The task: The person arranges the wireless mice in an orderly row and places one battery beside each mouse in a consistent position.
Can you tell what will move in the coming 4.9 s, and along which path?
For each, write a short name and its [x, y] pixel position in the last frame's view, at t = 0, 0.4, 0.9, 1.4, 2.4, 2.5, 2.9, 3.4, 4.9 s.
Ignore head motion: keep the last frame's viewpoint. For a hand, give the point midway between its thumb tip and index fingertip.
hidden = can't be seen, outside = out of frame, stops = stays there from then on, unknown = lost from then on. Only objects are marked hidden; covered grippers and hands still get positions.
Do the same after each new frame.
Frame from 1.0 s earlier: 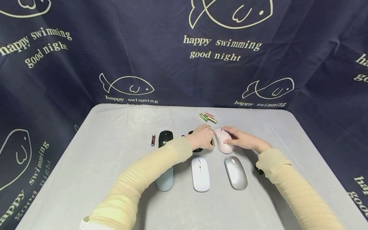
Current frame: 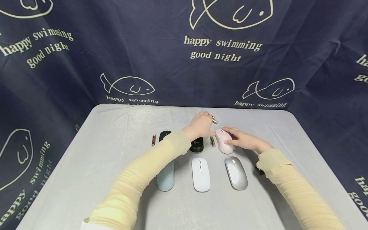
left hand: [217, 128] [215, 123] [212, 120] [212, 118] [209, 118] [208, 118] [208, 117] [207, 117] [205, 114]

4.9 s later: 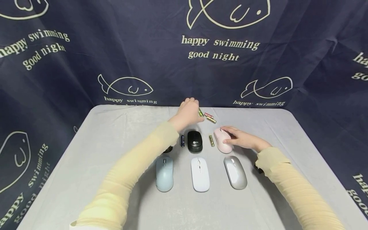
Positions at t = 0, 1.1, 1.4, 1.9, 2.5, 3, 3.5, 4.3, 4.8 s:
green battery: [201, 112] [181, 125] [172, 132] [158, 145] [147, 159] [148, 167] [149, 169] stops
left hand: [203, 114] [184, 126] [176, 134] [161, 146] [151, 161] [151, 167] [152, 170] stops

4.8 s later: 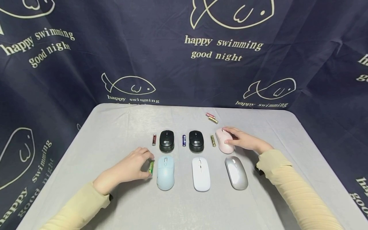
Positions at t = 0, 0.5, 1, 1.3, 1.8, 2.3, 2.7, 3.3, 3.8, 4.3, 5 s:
left hand: [155, 168] [159, 158] [169, 142] [175, 133] [187, 120] [197, 112] [202, 109] [205, 106] [207, 109] [210, 114] [218, 120]

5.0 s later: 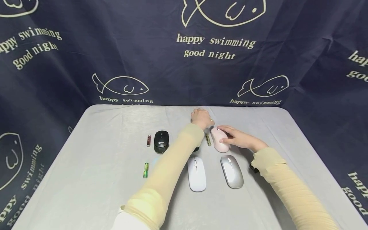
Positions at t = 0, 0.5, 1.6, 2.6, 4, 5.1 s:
gold battery: [212, 121] hidden hidden hidden [196, 111] [190, 136]
left hand: [213, 119] [213, 119] [210, 115] [210, 117] [198, 111] [192, 139]

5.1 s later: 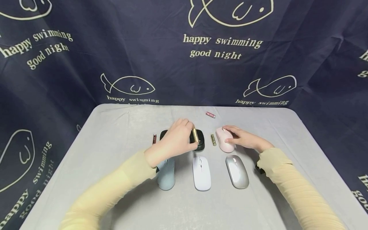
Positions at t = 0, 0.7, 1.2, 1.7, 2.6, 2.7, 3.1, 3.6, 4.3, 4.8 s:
gold battery: [195, 135] [187, 156] [185, 166] [185, 169] stops
left hand: [197, 138] [190, 160] [188, 168] [188, 171] [189, 171] [189, 170] [190, 160] [199, 143] [204, 127] [205, 118]

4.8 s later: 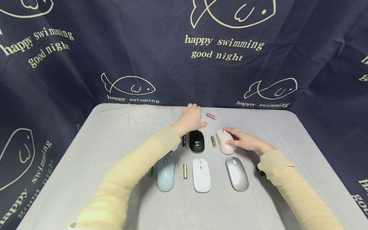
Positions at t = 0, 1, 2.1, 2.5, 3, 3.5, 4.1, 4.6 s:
left hand: [206, 120] [210, 110] [218, 115] [217, 117] [218, 116] [216, 115] [213, 113] [213, 111]

